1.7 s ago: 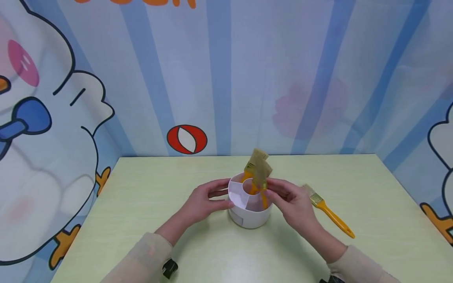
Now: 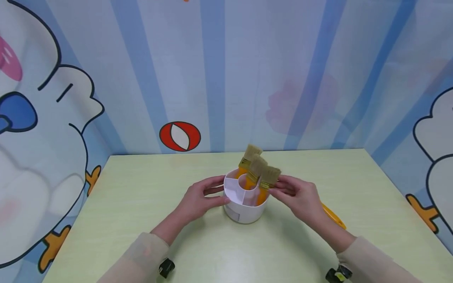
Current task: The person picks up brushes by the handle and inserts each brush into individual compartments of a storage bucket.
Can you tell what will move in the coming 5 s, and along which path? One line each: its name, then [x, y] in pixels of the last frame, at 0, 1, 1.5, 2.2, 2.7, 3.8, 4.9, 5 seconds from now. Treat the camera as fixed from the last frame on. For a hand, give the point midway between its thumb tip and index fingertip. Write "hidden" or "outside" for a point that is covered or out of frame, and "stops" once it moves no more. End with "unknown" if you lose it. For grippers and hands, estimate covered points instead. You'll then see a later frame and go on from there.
paintbrush with orange handle: [326, 209] [326, 209] [326, 209] [326, 209] [326, 209] [308, 199] [305, 203] [305, 203]
right hand: [267, 182] [293, 186] [299, 187] [306, 191] [307, 199] [296, 201] stops

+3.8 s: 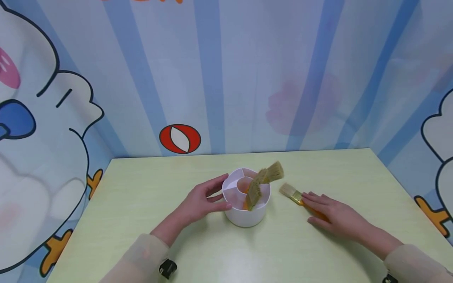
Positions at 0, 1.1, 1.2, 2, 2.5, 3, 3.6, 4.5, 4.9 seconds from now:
paintbrush with orange handle: [307, 204] [301, 208] [301, 207] [297, 204] [297, 205] [295, 207] [291, 208] hidden [250, 194]
right hand: [298, 203] [301, 202] [300, 203] [296, 200] [292, 200] [292, 200] [294, 199] [275, 192] [271, 181]

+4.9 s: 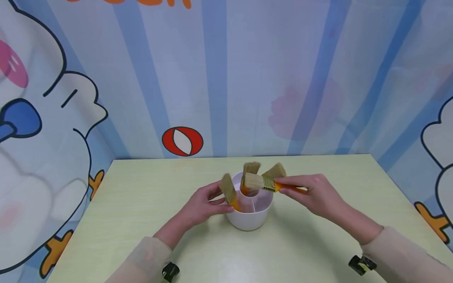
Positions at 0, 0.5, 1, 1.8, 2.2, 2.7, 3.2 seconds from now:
paintbrush with orange handle: [279, 187] [270, 181] [268, 167] [263, 172] [264, 177] [265, 183] [262, 185]
right hand: [274, 184] [269, 179] [265, 165] [261, 172] [262, 176] [264, 182] [261, 184]

